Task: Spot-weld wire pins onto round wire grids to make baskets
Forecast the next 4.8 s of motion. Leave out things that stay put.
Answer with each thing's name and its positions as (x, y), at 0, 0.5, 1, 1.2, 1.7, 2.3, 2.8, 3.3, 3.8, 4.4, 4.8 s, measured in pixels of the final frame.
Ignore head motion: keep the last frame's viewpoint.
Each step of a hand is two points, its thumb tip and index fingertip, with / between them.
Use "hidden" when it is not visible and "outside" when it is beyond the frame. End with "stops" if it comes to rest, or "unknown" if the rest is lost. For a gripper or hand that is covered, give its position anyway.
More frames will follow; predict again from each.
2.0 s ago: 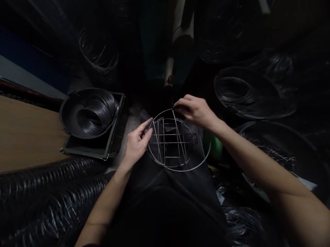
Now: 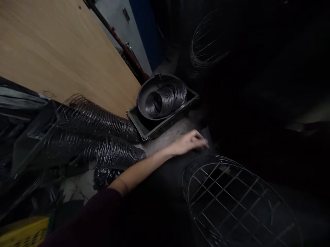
round wire grid basket: hidden hidden (237, 205) (238, 211) (235, 202) (232, 196) (242, 201) (245, 199) (236, 205) (238, 203) (240, 206)
thin wire ring: hidden (157, 104) (142, 91) (170, 97) (232, 202) (231, 197) (240, 200) (242, 198) (234, 206) (236, 204) (237, 205)
left hand: (208, 137)/(205, 139) (164, 111)/(163, 109) (137, 94)/(140, 96) (140, 102)/(142, 105) (227, 163)/(231, 158) (223, 159)/(232, 154) (226, 164)/(233, 158) (225, 162)/(232, 158) (229, 167)/(237, 159) (230, 168)/(240, 162) (228, 168)/(237, 163)

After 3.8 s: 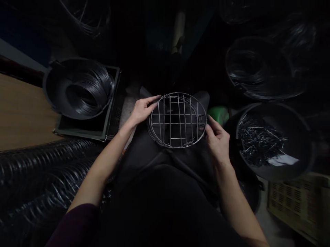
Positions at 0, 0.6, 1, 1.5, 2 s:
left hand: (160, 102)/(161, 95) (162, 103)/(164, 96) (162, 105)/(164, 99) (155, 97)/(158, 93) (173, 99)/(171, 76)
right hand: (205, 122)/(206, 114) (200, 128)/(201, 121) (183, 150)/(199, 131) (191, 144)/(205, 129) (234, 132)/(236, 134)

